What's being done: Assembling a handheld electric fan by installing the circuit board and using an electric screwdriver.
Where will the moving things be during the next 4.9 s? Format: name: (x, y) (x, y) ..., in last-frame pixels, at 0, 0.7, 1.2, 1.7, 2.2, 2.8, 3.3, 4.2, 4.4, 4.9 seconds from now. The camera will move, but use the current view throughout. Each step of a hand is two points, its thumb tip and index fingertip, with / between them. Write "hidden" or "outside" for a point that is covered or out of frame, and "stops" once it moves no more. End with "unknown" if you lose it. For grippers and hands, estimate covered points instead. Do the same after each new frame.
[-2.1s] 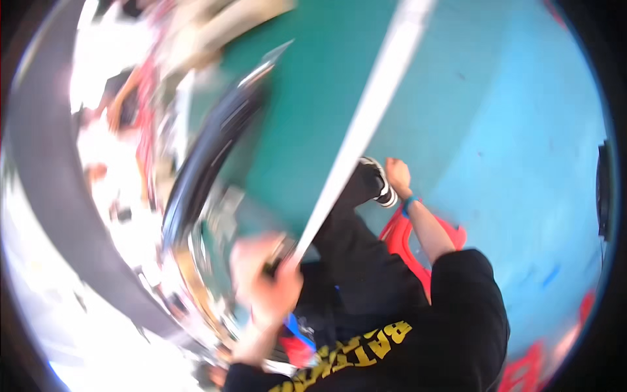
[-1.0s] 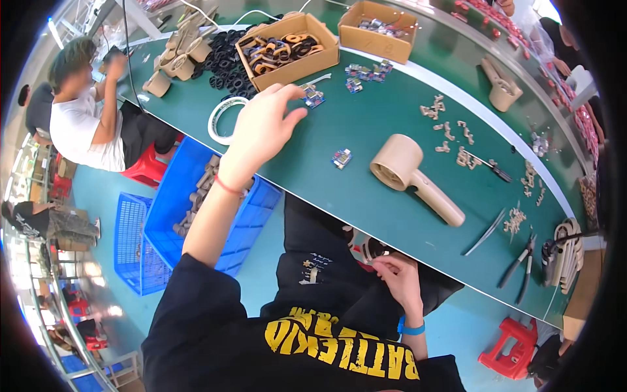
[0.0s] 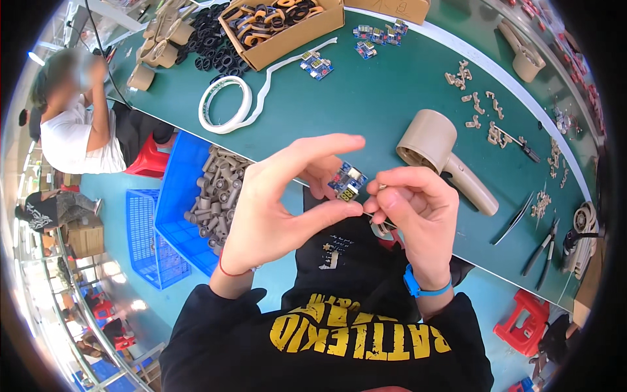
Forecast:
small blue circuit board with display: (348, 182) (334, 190) (345, 182) (351, 186) (341, 181) (347, 184) (361, 189) (346, 180) (347, 187) (411, 250)
white charging cable: (380, 218) (359, 196) (370, 189) (381, 201) (377, 202) (375, 188) (379, 181) (374, 187) (372, 191) (426, 273)
left hand: (350, 212)/(349, 155) (353, 213)/(325, 166) (353, 209)/(338, 162) (356, 208)/(344, 166) (348, 203)/(334, 163) (351, 199)/(338, 162) (354, 202)/(345, 171) (351, 197)/(353, 158) (348, 203)/(354, 165) (401, 260)/(419, 240)
right hand: (383, 197)/(375, 172) (365, 209)/(367, 183) (374, 197)/(373, 170) (379, 182)/(382, 155) (378, 187)/(375, 161) (378, 186)/(368, 161) (389, 186)/(377, 165) (381, 191)/(374, 169) (379, 198)/(372, 173) (422, 259)/(426, 247)

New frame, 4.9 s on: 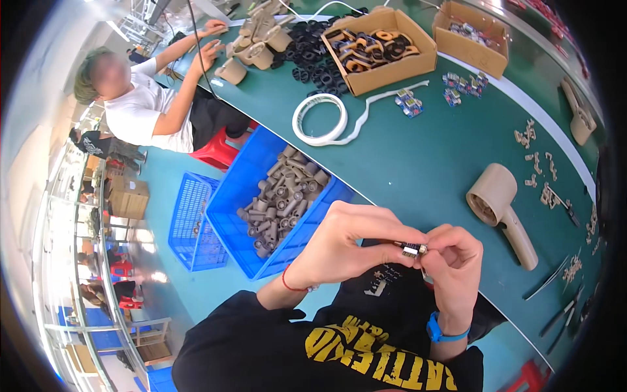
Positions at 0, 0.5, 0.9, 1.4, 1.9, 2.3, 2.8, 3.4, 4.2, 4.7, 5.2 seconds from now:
small blue circuit board with display: (411, 250) (249, 109) (244, 116) hidden hidden hidden hidden hidden hidden hidden hidden
beige handheld fan: hidden hidden hidden hidden (487, 255) (492, 253) (495, 266) (505, 249) (500, 274) (496, 269) (481, 243)
white charging cable: (426, 272) (423, 283) (420, 290) hidden hidden hidden (429, 292) stops
left hand: (402, 260)/(420, 239) (247, 117)/(250, 111) (237, 122)/(240, 116) (396, 190)/(406, 172) (469, 253)/(500, 204) (485, 267)/(504, 226) (492, 272)/(493, 251) (495, 269)/(493, 255) (497, 274)/(495, 260) (497, 270)/(499, 249) (493, 287)/(515, 263)
right hand: (423, 258)/(426, 247) (428, 246)/(418, 240) (421, 253)/(411, 247) (410, 282)/(409, 271) (487, 285)/(512, 265) (490, 287)/(512, 266) (497, 287)/(510, 271) (511, 273)/(521, 260) (501, 291)/(514, 277) (498, 293)/(509, 277) (501, 298)/(517, 282)

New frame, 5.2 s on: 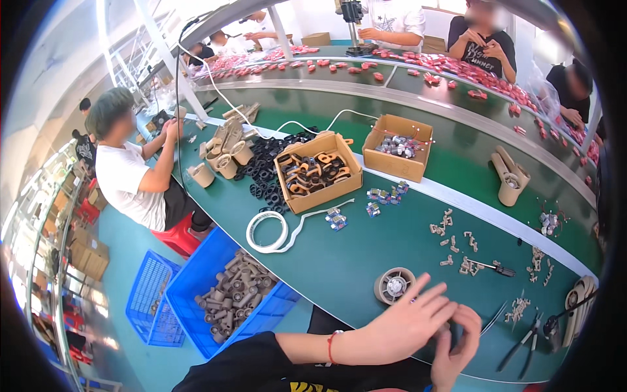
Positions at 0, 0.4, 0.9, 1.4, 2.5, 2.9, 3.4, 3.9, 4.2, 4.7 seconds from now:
beige handheld fan: (409, 297) (405, 286) (396, 285) (393, 295) (390, 296) (417, 295) (411, 293) (411, 293) (400, 290) hidden
black electric screwdriver: (552, 328) (552, 328) (567, 312) hidden (510, 352) (541, 357) (538, 339) (551, 341) (523, 346) (525, 345)
left hand: (429, 329)/(445, 305) (435, 331)/(448, 308) (442, 335)/(450, 307) (438, 345)/(432, 323) (434, 323)/(426, 308) (446, 321)/(443, 307) (425, 305)/(432, 293) (428, 298)/(435, 282) (440, 309)/(436, 296) unknown

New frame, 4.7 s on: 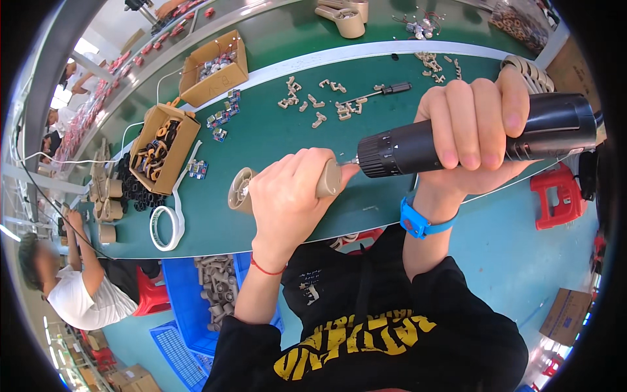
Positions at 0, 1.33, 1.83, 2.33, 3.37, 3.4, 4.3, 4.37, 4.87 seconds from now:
beige handheld fan: hidden (287, 189) (297, 217) (324, 278) stops
black electric screwdriver: (477, 137) (473, 141) (491, 180) hidden hidden hidden hidden hidden hidden
right hand: (567, 151)/(517, 133) (565, 143)/(518, 132) (570, 145)/(562, 149) unknown

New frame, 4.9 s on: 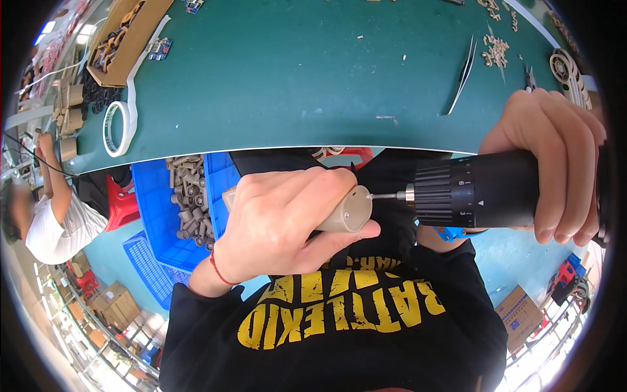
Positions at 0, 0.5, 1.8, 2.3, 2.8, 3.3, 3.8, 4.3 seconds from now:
beige handheld fan: (309, 209) (310, 172) (316, 178) (317, 178) (320, 180) stops
black electric screwdriver: hidden (530, 135) (537, 151) (531, 154) (531, 157) hidden hidden hidden
left hand: (375, 234)/(347, 192) (362, 180)/(351, 127) (392, 198)/(376, 159) (392, 201)/(374, 159) (391, 203)/(373, 163) (391, 208)/(378, 169) (384, 208)/(379, 163) (387, 207)/(380, 162)

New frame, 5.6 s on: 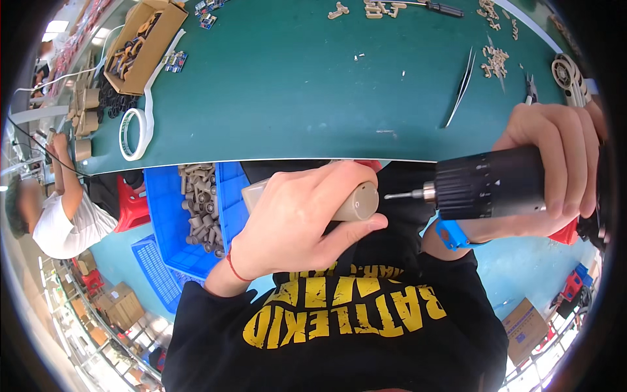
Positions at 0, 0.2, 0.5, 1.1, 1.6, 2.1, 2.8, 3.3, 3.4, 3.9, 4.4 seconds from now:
beige handheld fan: (315, 201) (315, 205) (321, 213) (332, 225) (327, 218) (326, 183) (225, 166) (296, 102) (281, 110) (257, 127) (272, 109)
black electric screwdriver: (524, 181) (520, 203) (517, 212) (517, 223) (522, 203) (530, 128) (581, 85) (573, 79) (554, 55) (560, 124) (560, 124)
left hand: (376, 222)/(370, 186) (376, 233)/(368, 187) (384, 243)/(377, 200) (392, 254)/(377, 218) (381, 240)/(371, 204) (369, 130)/(367, 94) (279, 177)/(268, 135) (364, 133)/(363, 100) (357, 139)/(358, 109) (371, 183)/(386, 163) (343, 156)/(372, 127)
right hand: (579, 238)/(581, 221) (568, 253)/(577, 231) (569, 251)/(580, 226) (562, 253)/(570, 239) (592, 213)/(588, 210) unknown

